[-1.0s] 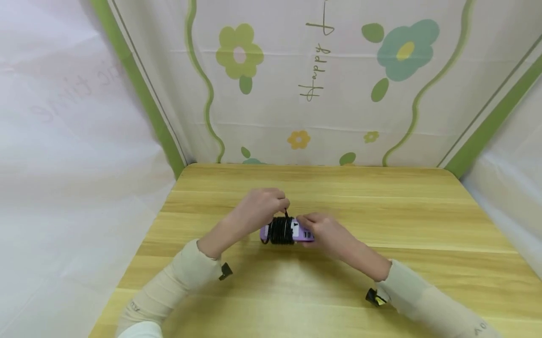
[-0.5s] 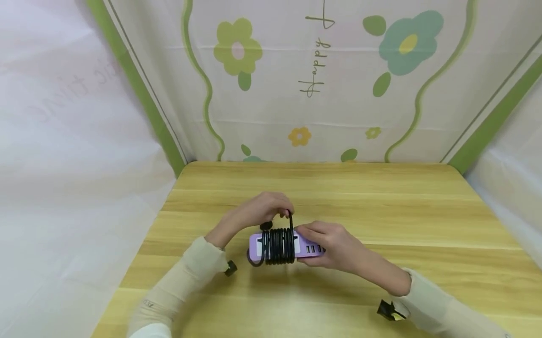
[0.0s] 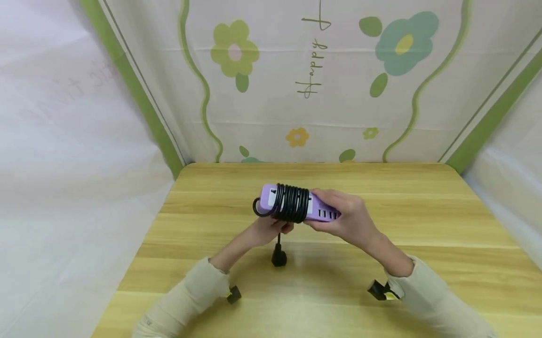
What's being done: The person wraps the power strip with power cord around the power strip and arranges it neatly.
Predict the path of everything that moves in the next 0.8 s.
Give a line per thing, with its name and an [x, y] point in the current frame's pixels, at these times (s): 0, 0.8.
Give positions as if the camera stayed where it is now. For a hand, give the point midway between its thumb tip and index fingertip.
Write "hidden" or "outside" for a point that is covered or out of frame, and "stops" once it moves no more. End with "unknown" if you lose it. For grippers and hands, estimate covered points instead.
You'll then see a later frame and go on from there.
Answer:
purple power strip with black cord: [299, 205] [290, 191]
right hand: [307, 208] [302, 196]

